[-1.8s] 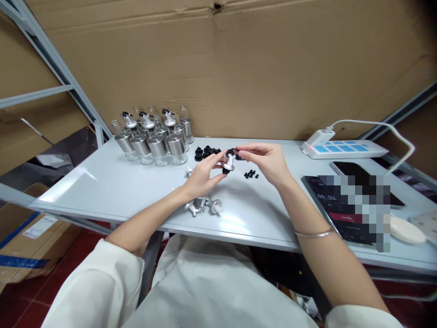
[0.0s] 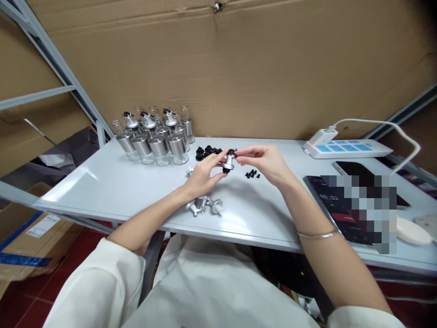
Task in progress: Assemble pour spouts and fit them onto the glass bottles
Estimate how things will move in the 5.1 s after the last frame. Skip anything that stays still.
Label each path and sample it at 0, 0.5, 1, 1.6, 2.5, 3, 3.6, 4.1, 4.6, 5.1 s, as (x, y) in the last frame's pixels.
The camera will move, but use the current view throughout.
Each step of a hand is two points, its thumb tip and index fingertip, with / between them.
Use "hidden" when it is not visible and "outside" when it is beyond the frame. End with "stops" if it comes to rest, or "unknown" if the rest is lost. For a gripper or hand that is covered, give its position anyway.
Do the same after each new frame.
right hand: (235, 161)/(235, 155) (235, 159)/(235, 153) (233, 159)/(236, 156) (232, 158)/(234, 165) (235, 160)/(238, 166) (233, 158)/(237, 169) (230, 162)/(228, 168) (222, 171)/(236, 170) (223, 170)/(233, 169) (221, 174)/(235, 172)

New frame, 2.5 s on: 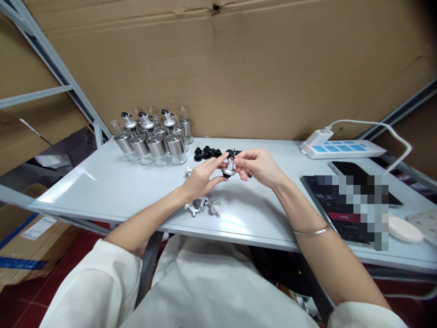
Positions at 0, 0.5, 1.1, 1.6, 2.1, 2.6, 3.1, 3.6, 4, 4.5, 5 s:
silver pour spout with black stopper: (229, 168) (228, 168) (226, 168) (226, 165) (225, 165) (225, 166) (225, 166) (228, 166) (228, 171) (235, 159) (236, 156)
black spout lever cap: (231, 155) (229, 154) (228, 156) (227, 155) (225, 155) (225, 156) (222, 156) (228, 155) (228, 159) (241, 153) (245, 152)
left hand: (227, 179)/(232, 152) (227, 180)/(230, 152) (228, 180)/(230, 152) (226, 176)/(227, 151) (226, 176)/(225, 152) (226, 177)/(228, 150) (227, 177)/(225, 148) (227, 180)/(230, 153) (225, 180)/(233, 156) (152, 129)/(142, 116) (134, 134)/(130, 130)
right hand: (233, 160)/(235, 166) (230, 159)/(235, 170) (227, 163)/(226, 168) (220, 171)/(233, 171) (221, 170)/(231, 170) (219, 174)/(233, 172) (218, 172)/(238, 177) (223, 168)/(230, 168) (226, 163)/(230, 169) (231, 158)/(234, 156) (234, 155)/(234, 154)

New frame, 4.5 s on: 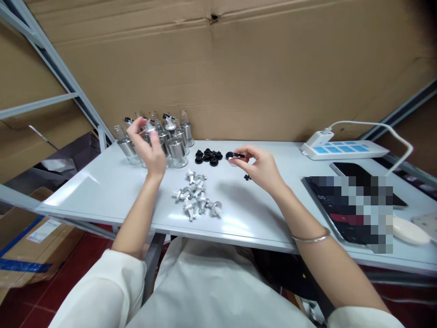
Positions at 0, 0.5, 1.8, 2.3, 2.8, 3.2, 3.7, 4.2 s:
silver pour spout with black stopper: (235, 161) (236, 159) (253, 149) (263, 146) (252, 151) (244, 153) stops
black spout lever cap: (241, 156) (245, 155) (265, 138) (281, 135) (267, 136) (248, 135) (242, 136) (238, 137)
glass bottle with steel sleeve: (127, 148) (128, 148) (193, 137) (233, 180) (236, 184) stops
left hand: (154, 134)/(145, 121) (137, 138)/(133, 134) (190, 140)/(180, 122) (236, 183)/(233, 166) (239, 189)/(237, 172) (239, 189)/(237, 171) (238, 188)/(229, 175) (239, 189)/(229, 176)
right hand: (231, 160)/(234, 159) (234, 157)/(234, 156) (256, 141)/(259, 145) (274, 136)/(268, 143) (264, 139)/(255, 146) (249, 146)/(242, 151) (249, 149)/(237, 151) (249, 146)/(235, 152)

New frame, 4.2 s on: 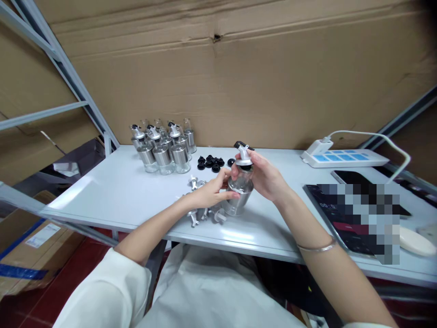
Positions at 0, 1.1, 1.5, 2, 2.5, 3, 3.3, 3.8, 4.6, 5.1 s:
silver pour spout with black stopper: (244, 159) (246, 160) (248, 160) (248, 165) (246, 167) (247, 167) (247, 168) (246, 164) (144, 140) (114, 135)
black spout lever cap: (240, 145) (243, 144) (248, 144) (254, 151) (249, 155) (249, 155) (248, 158) (247, 154) (132, 132) (109, 127)
glass bottle with steel sleeve: (238, 191) (239, 193) (240, 194) (240, 195) (239, 196) (239, 196) (240, 197) (237, 194) (155, 157) (127, 156)
left hand: (241, 195)/(231, 182) (241, 197)/(236, 182) (242, 198)/(236, 182) (242, 198)/(236, 182) (241, 197)/(235, 183) (242, 197)/(233, 184) (242, 198)/(232, 185) (240, 199)/(238, 177) (165, 169)/(147, 151) (133, 153)/(119, 146)
right hand: (250, 154)/(237, 159) (250, 160)/(247, 160) (251, 162)/(246, 160) (255, 166)/(248, 163) (250, 170)/(248, 165) (249, 171)/(247, 164) (248, 172)/(248, 164) (248, 168)/(244, 164) (265, 146)/(252, 148) (260, 149)/(249, 150)

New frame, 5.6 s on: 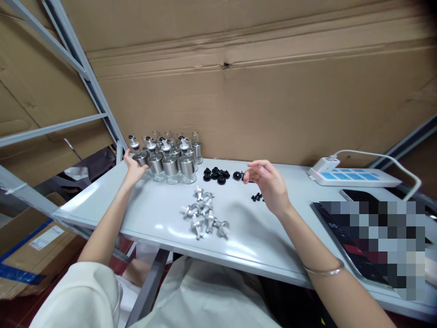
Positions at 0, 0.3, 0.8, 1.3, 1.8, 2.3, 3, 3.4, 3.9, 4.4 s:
bare silver spout body: (199, 193) (199, 193) (199, 193) (201, 189) (203, 184) (225, 186) (237, 195) (237, 196) stops
left hand: (149, 164)/(133, 149) (198, 173)/(207, 170) (208, 199)/(213, 197) (202, 187)/(210, 186) (200, 187)/(204, 185) (232, 195)/(216, 189) (234, 214)/(240, 201) stops
right hand: (258, 168)/(251, 168) (246, 173)/(244, 173) (232, 186)/(232, 187) (234, 183)/(234, 184) (236, 182)/(236, 183) (232, 185)/(232, 186) (237, 189)/(237, 195) (261, 183)/(261, 186) (271, 203)/(266, 200) (269, 201)/(267, 200)

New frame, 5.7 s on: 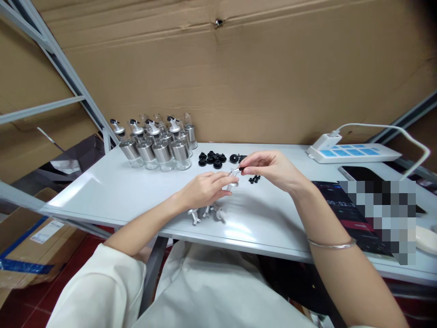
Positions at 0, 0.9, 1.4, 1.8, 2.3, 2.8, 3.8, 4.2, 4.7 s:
bare silver spout body: (234, 178) (235, 180) (236, 184) (236, 183) (236, 185) (237, 186) (236, 185) stops
small black plug: (241, 169) (243, 171) (243, 175) (243, 175) (243, 176) (243, 179) (241, 177) hidden hidden
left hand: (230, 194)/(236, 181) (231, 195)/(238, 184) (235, 200)/(239, 187) (234, 203)/(239, 190) (235, 203)/(240, 189) (233, 203)/(240, 190) (235, 201)/(240, 190) stops
right hand: (241, 172)/(239, 167) (244, 169)/(234, 161) (246, 174)/(239, 173) (243, 177)/(238, 175) (244, 176)/(239, 175) (243, 178)/(240, 177) (243, 180)/(254, 186) (243, 180)/(256, 183) (235, 175)/(253, 186)

